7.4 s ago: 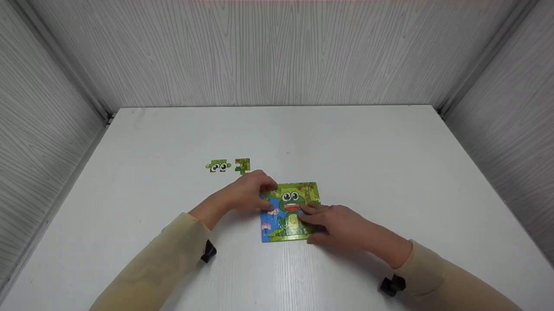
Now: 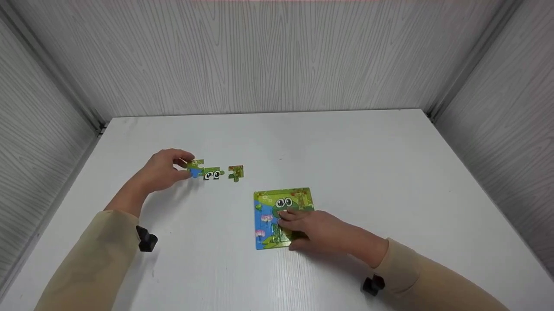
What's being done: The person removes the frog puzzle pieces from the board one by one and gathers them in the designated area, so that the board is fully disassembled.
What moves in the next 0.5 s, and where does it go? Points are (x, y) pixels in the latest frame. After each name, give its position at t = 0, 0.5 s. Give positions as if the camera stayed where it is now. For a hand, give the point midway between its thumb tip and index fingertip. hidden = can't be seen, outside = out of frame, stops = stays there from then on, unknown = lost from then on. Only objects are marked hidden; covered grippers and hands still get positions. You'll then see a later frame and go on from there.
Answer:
green corner puzzle piece with blue tab: (196, 167) (186, 173)

